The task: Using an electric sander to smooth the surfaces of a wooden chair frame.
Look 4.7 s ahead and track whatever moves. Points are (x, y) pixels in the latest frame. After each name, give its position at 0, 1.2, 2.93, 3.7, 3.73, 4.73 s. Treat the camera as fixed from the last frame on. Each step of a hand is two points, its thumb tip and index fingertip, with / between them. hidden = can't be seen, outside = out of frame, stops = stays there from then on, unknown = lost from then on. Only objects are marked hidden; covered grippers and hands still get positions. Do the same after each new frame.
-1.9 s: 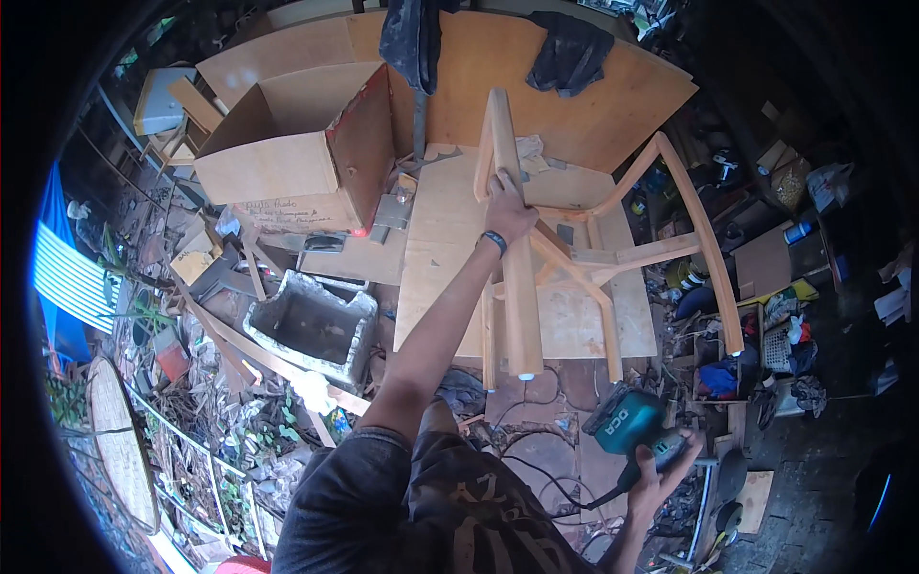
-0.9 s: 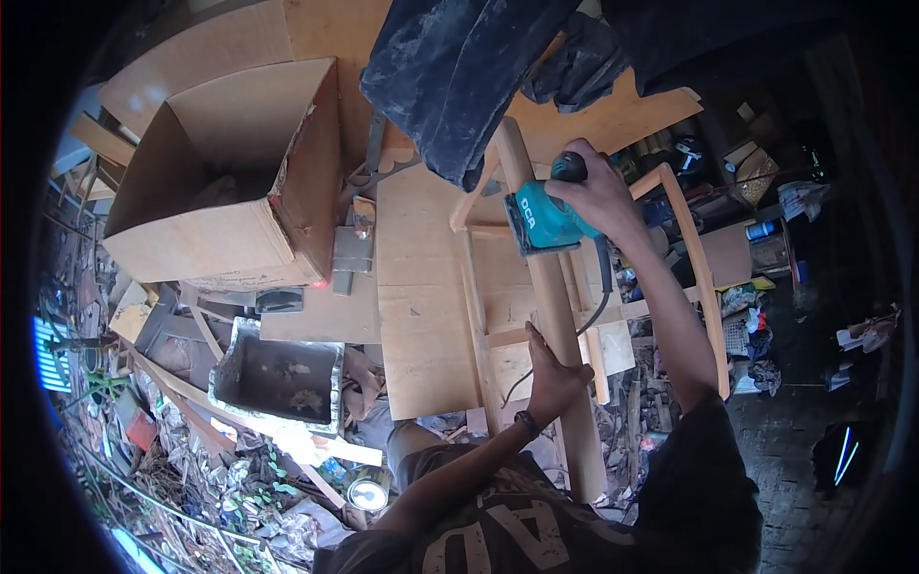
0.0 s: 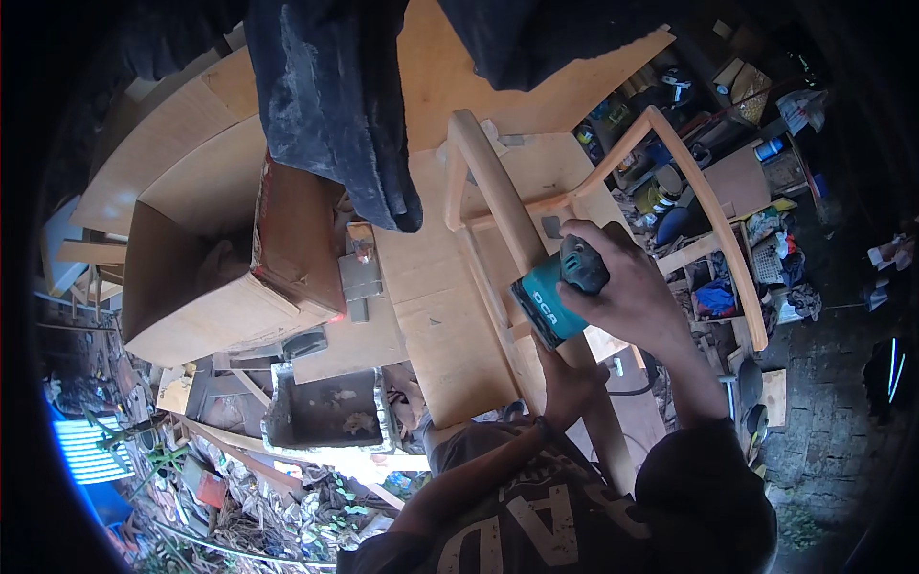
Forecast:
teal electric sander: (560, 291) (565, 277) (491, 127) (472, 104) (467, 99) (488, 114)
left hand: (605, 369)/(538, 324) (588, 377)/(535, 331) (582, 373)/(515, 329) (590, 371)/(524, 326) (592, 369)/(526, 325) (583, 375)/(517, 331)
right hand: (570, 289)/(571, 233) (575, 273)/(579, 222) (486, 106)/(493, 81) (458, 85)/(465, 62) (456, 82)/(463, 59) (476, 93)/(486, 71)

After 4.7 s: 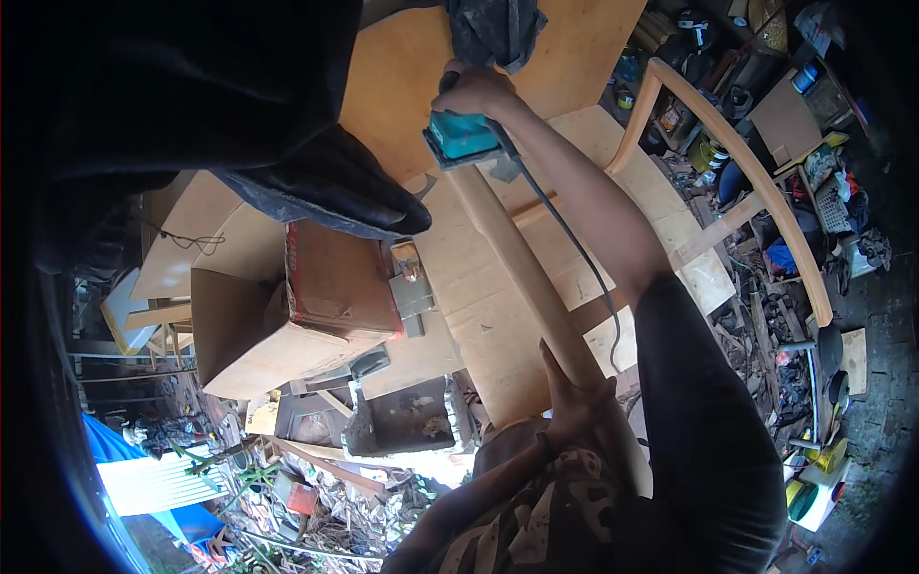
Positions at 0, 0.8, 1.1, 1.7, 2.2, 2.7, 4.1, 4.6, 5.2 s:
teal electric sander: (464, 129) (564, 262) (465, 123) (595, 305) (460, 120) (554, 253) (586, 285) (507, 179) (550, 234)
left hand: (610, 382)/(542, 341) (601, 387)/(537, 344) (607, 386)/(540, 343) (600, 397)/(549, 351) (598, 389)/(547, 345) (592, 396)/(543, 349) (582, 382)/(544, 338) (588, 388)/(545, 344) (595, 390)/(548, 346)
right hand: (441, 114)/(450, 85) (573, 247)/(571, 208) (462, 99)/(466, 87) (606, 305)/(599, 250) (460, 92)/(462, 83) (567, 231)/(559, 195) (596, 258)/(584, 219) (518, 148)/(512, 132) (560, 205)/(551, 175)

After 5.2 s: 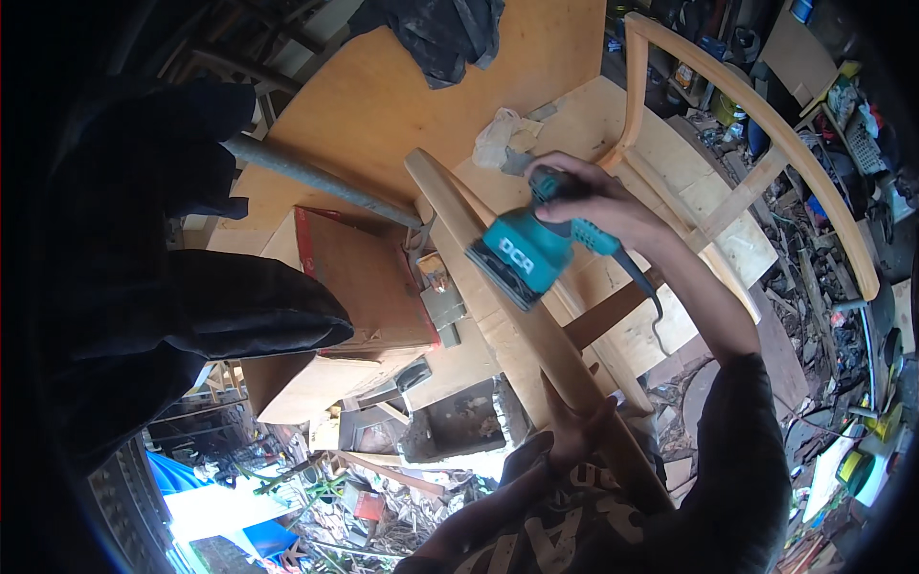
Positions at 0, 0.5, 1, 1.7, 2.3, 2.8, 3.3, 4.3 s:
teal electric sander: (530, 244) (445, 124) (546, 268) (458, 173) (438, 142) (523, 258) (426, 128) (423, 144)
left hand: (609, 399)/(559, 355) (618, 392)/(553, 351) (625, 395)/(557, 351) (619, 392)/(554, 351) (624, 385)/(556, 343) (627, 389)/(551, 346) (634, 380)/(555, 342) (642, 380)/(562, 341)
right hand: (533, 212)/(523, 177) (440, 100)/(444, 98) (555, 245)/(534, 196) (449, 146)/(445, 130) (414, 126)/(421, 97) (517, 246)/(503, 183) (396, 126)/(395, 97) (396, 139)/(392, 103)

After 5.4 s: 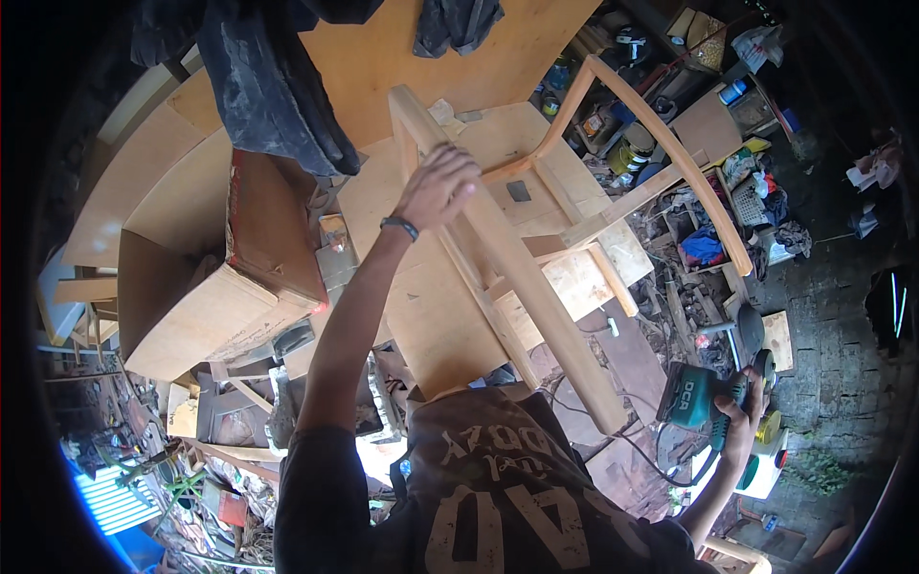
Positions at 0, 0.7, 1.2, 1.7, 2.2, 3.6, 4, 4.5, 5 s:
teal electric sander: (699, 400) (671, 424) (604, 459) (581, 459) (553, 458) (462, 173) (462, 199) (463, 239) (461, 228)
left hand: (480, 194)/(484, 178) (480, 283)/(466, 251) (452, 207)/(448, 181) (453, 145)/(460, 136) (412, 111)/(408, 93) (487, 179)/(458, 123) (423, 138)/(403, 108) (489, 270)/(468, 197) (395, 138)/(373, 112)
right hand: (722, 402)/(740, 373) (690, 423)/(700, 407) (612, 450)/(622, 441) (582, 479)/(597, 467) (547, 472)/(563, 445) (432, 160)/(434, 109) (378, 104)/(381, 70) (453, 261)/(430, 189) (354, 75)/(360, 59)

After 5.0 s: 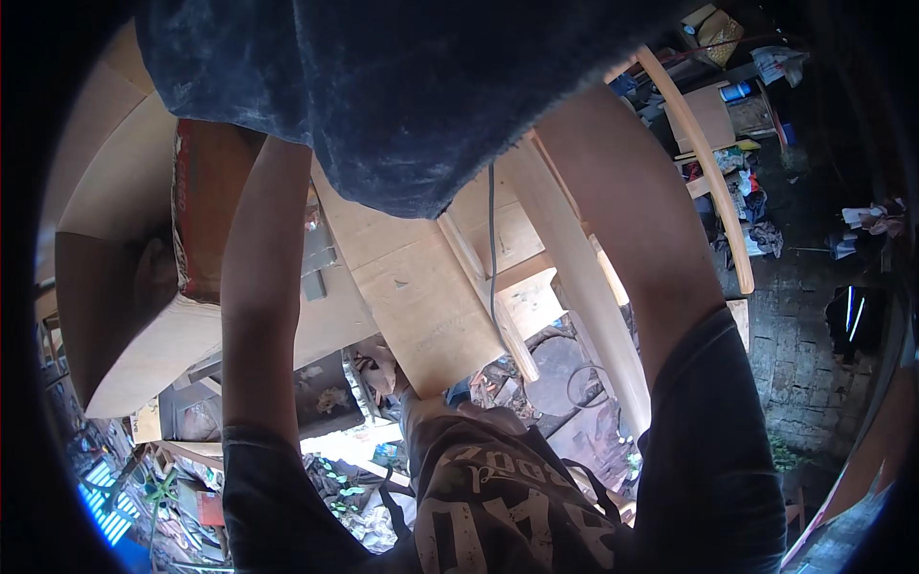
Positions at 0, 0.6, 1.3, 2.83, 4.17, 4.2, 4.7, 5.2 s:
teal electric sander: (562, 280) (555, 259) (517, 140) (603, 382) (706, 448) (708, 444) (626, 301) (437, 11)
left hand: (406, 99)/(377, 61) (552, 285)/(530, 210) (483, 164)/(473, 164) (517, 383)/(538, 356) (434, 93)/(438, 41) (435, 94)/(439, 42) (433, 100)/(423, 69) (433, 102)/(426, 76)
right hand: (378, 5)/outside (511, 309)/(493, 237) (430, 167)/(434, 127) (578, 444)/(569, 425) (721, 484)/(754, 438) (721, 480)/(755, 436) (644, 321)/(669, 248) outside

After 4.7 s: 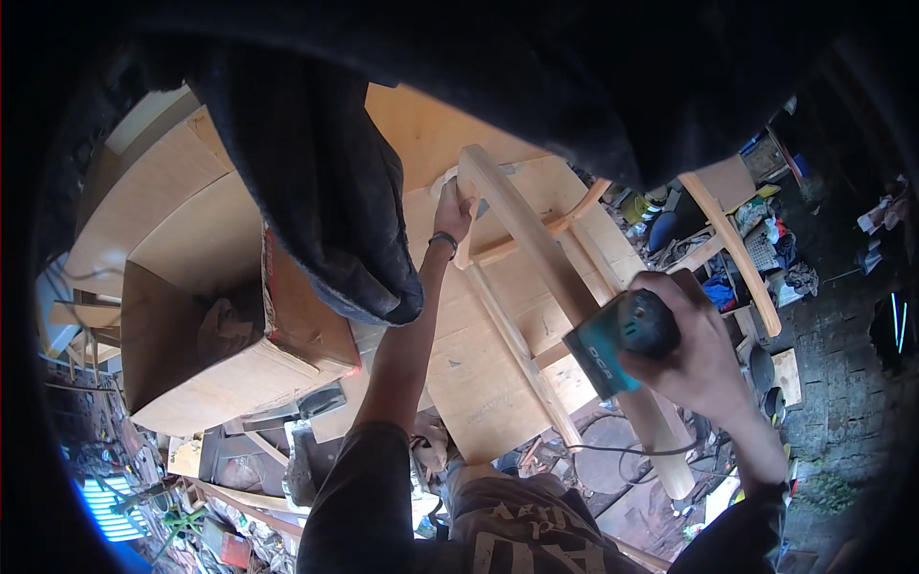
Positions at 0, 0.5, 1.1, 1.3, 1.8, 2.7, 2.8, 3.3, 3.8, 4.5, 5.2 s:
teal electric sander: (617, 340) (464, 127) (668, 448) (729, 498) (712, 543) (731, 540) (724, 541) (671, 500) (683, 459) (677, 267) (431, 134)
left hand: (472, 199)/(461, 173) (472, 202)/(464, 179) (483, 204)/(468, 174) (531, 252)/(538, 213) (444, 145)/(457, 147) (448, 133)/(453, 145) (448, 128)/(450, 140) (640, 426)/(647, 405) (669, 484)/(673, 459) (617, 362)/(624, 337) (595, 377)/(600, 345)
right hand: (636, 356)/(645, 293) (445, 114)/(451, 87) (685, 474)/(710, 420) (746, 510)/(773, 472) (742, 535)/(765, 515) (746, 554)/(770, 535) (736, 551)/(760, 534) (682, 501)/(696, 488) (691, 458)/(702, 437) (695, 267)/(700, 208) (370, 154)/(374, 127)

